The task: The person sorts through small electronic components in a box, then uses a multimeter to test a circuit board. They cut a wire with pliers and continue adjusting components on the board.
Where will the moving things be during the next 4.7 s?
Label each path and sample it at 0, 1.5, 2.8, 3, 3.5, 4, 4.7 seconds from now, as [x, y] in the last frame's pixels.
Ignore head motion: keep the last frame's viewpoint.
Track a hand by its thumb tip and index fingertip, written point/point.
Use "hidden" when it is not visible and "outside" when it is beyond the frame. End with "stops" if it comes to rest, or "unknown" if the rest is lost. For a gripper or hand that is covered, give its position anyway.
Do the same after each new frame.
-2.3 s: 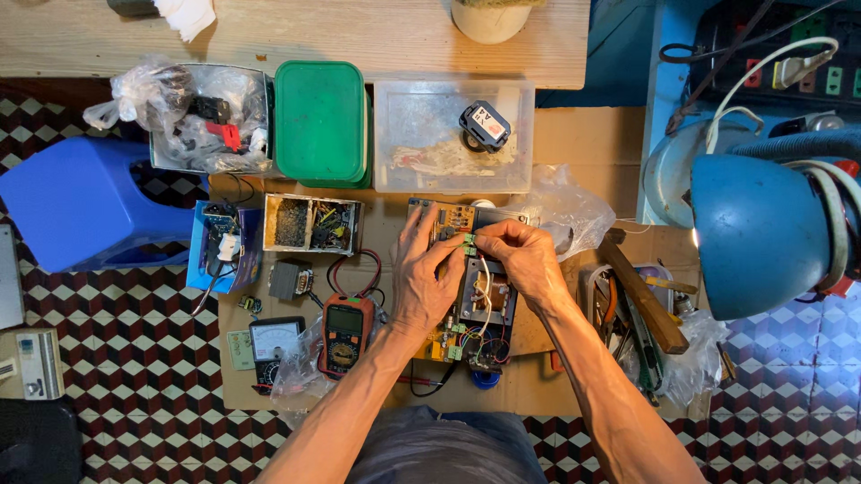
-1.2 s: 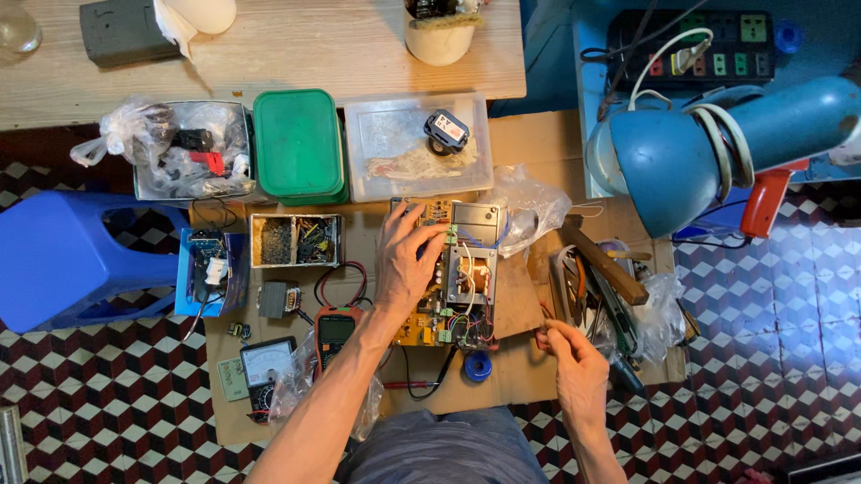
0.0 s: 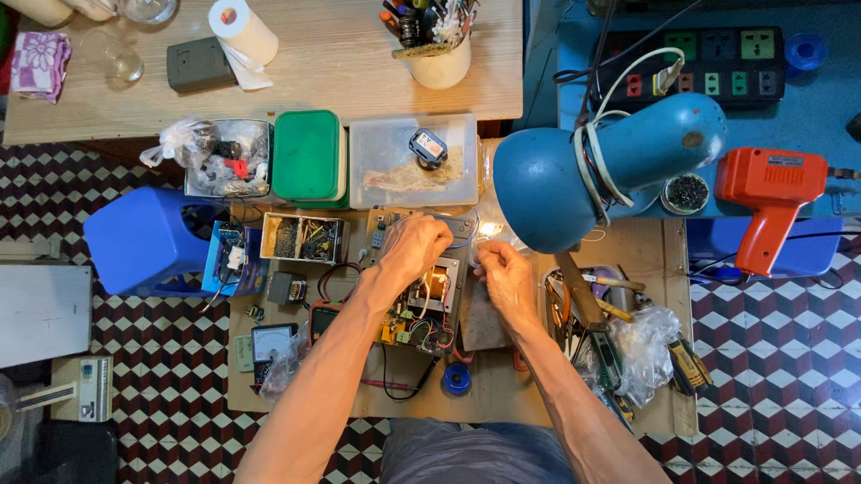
thin blue wire: [464, 259] [467, 257] [461, 237] [450, 239] [465, 247] stops
left hand: [447, 239]/[446, 240] [457, 238]/[457, 233] [438, 221]/[441, 228] [436, 221]/[440, 229] [454, 248]/[455, 234] [459, 246]/[456, 242] [463, 260]/[463, 252]
right hand: [482, 251]/[477, 250] [481, 249]/[476, 251] [477, 238]/[474, 238] [446, 244]/[455, 228] [469, 238]/[467, 242] [488, 240]/[479, 251] [466, 262]/[466, 252]

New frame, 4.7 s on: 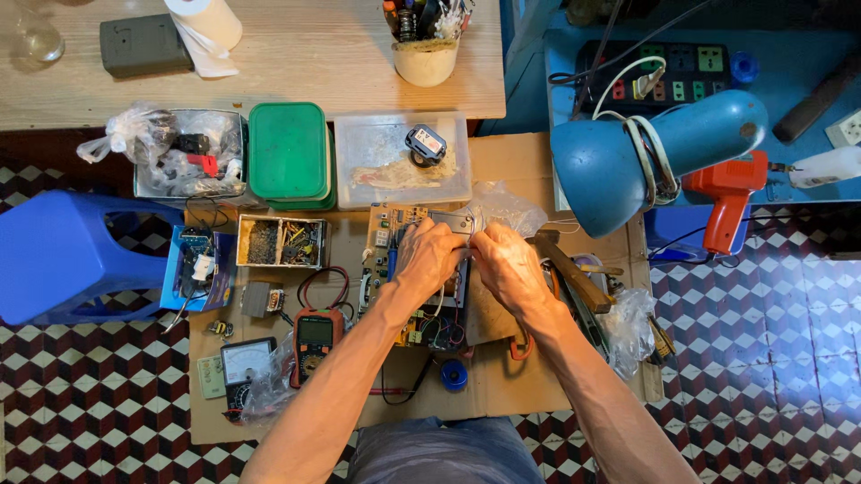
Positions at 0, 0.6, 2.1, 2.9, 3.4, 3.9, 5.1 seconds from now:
circuit board assembly with transformer: [418, 278] [418, 278] [440, 267] stops
thin blue wire: [468, 243] [486, 254] [513, 307] [524, 318] [539, 303] [550, 289] [530, 281]
left hand: [466, 255]/[465, 248] [472, 253]/[469, 248] [392, 200]/[383, 184] [515, 344]/[510, 332] [556, 321]/[548, 314] [555, 299]/[554, 297] [545, 295]/[539, 295]
right hand: [474, 256]/[475, 246] [509, 247]/[502, 260] [517, 336]/[509, 323] [559, 312]/[552, 312] [564, 301]/[552, 301] [569, 274]/[557, 290] [615, 237]/[602, 247]

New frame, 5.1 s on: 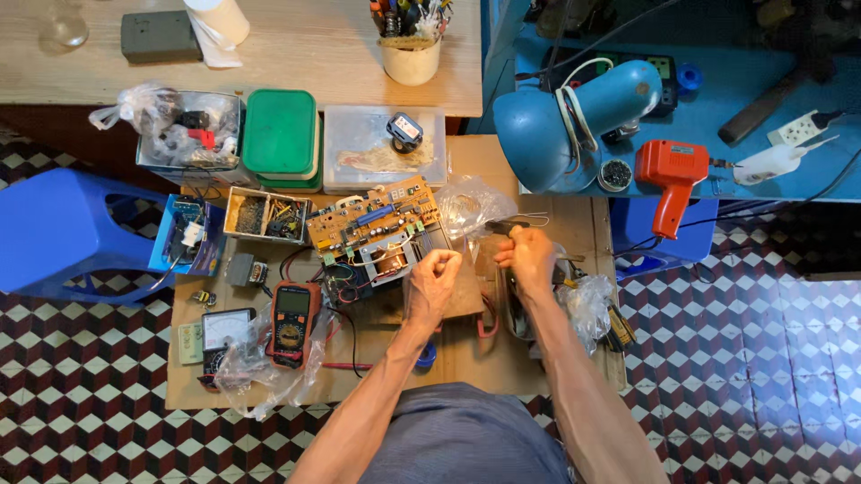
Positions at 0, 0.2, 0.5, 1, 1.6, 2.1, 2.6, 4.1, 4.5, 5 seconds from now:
red-handled scissors: [487, 313] [487, 313] [481, 320] [483, 303] [515, 319] [509, 288] [490, 299] [464, 310] stops
thin blue wire: [451, 250] [451, 253] [452, 255] [452, 250] [459, 252] [452, 259] [450, 255] [433, 256] stops
left hand: [458, 257]/[456, 260] [458, 261]/[456, 264] [460, 262]/[459, 263] [453, 267]/[454, 251] [468, 257]/[469, 257] [466, 269]/[461, 259] [507, 287]/[514, 286] [436, 265]/[436, 261] stops
right hand: [515, 225]/[509, 233] [562, 244]/[546, 254] [496, 327]/[498, 329] [489, 343]/[495, 332] [531, 365]/[541, 354] [522, 332]/[515, 324] [510, 366]/[510, 328] [455, 316]/[459, 334] stops

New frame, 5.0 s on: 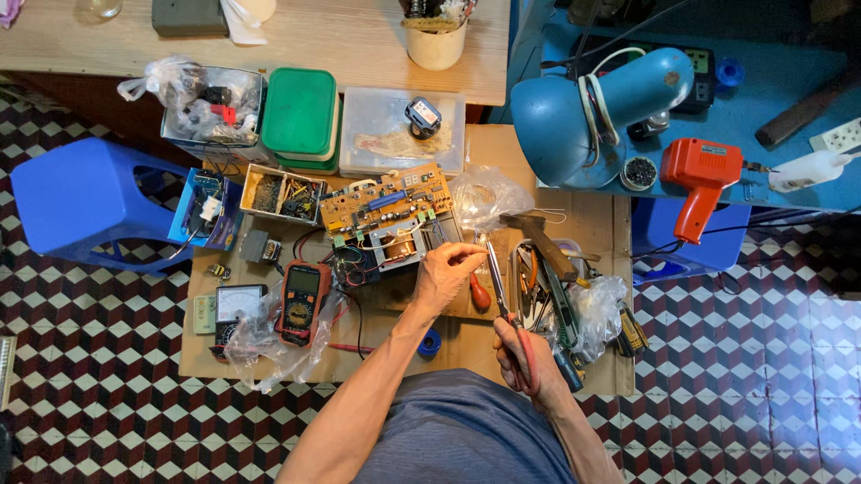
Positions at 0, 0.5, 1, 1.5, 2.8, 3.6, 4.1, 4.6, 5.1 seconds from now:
red-handled scissors: [507, 316] [579, 304] [570, 292] [477, 289] stops
thin blue wire: [478, 250] [478, 256] [472, 234] [475, 254] [471, 245] [470, 234] [482, 234] [470, 233] [477, 236]
left hand: [481, 258]/[481, 251] [482, 266]/[480, 258] [481, 245]/[474, 241] [478, 260]/[478, 255] [468, 248]/[466, 248] [469, 240]/[470, 241] [481, 238]/[481, 237] [471, 239]/[475, 242] [481, 233]/[479, 231]
right hand: [500, 323]/[499, 347] [509, 317]/[503, 341] [506, 323]/[525, 323] [501, 280]/[509, 270] [504, 227]/[492, 235] [480, 246]/[481, 238] [491, 234]/[491, 233] [527, 222]/[526, 219] [488, 261]/[490, 257]

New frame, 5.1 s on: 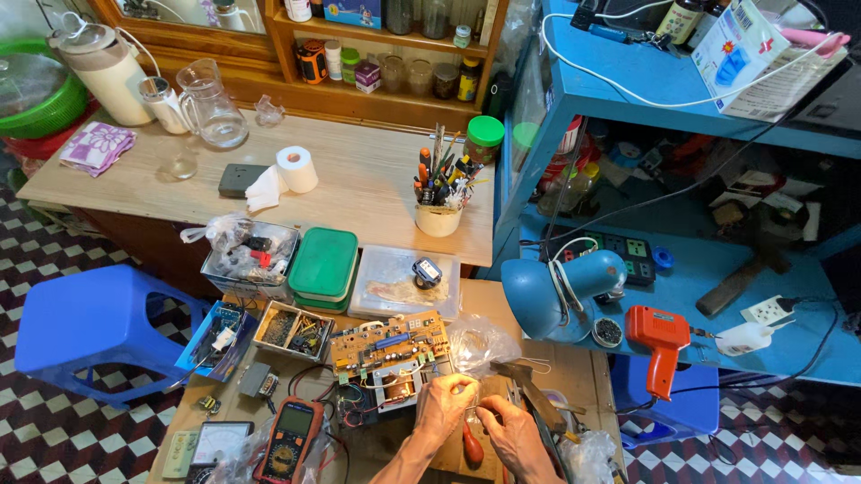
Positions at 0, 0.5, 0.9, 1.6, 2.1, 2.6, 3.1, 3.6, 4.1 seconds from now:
thin red tube: hidden hidden hidden hidden hidden hidden hidden [444, 189] [441, 169]
thin blue wire: [471, 386] [455, 386] [443, 386] stops
left hand: [475, 383]/[473, 382] [457, 353]/[460, 358] [436, 276]/[433, 290] [450, 234]/[445, 219] [436, 210]/[412, 230] [426, 225]/[421, 229] [399, 173]/[388, 154] [447, 190]/[443, 185] [433, 162]/[431, 159]
right hand: [482, 412]/[482, 408] [489, 426]/[490, 442] [487, 422]/[509, 393] [477, 420]/[499, 399] [470, 417]/[486, 399] [474, 416]/[484, 402] [471, 412]/[477, 401] [471, 411]/[472, 404] [480, 404]/[478, 399]

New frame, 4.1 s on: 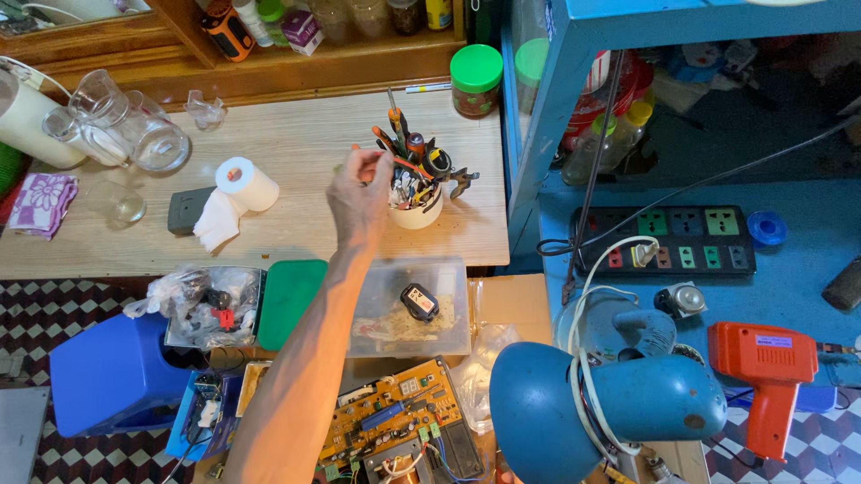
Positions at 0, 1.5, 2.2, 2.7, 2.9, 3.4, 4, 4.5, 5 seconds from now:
red-handled scissors: [565, 460] [565, 460] outside outside outside outside outside outside hidden
thin red tube: [401, 164] outside outside [377, 289] [356, 183] [400, 147] hidden hidden hidden
left hand: [386, 157]/[383, 152] outside outside [355, 296]/[353, 289] [348, 188]/[346, 182] [401, 148]/[398, 144] [421, 174]/[412, 160] [463, 429]/[471, 397] unknown
right hand: [516, 431]/[515, 420] outside outside [568, 481]/[591, 457] outside/[581, 467] unknown

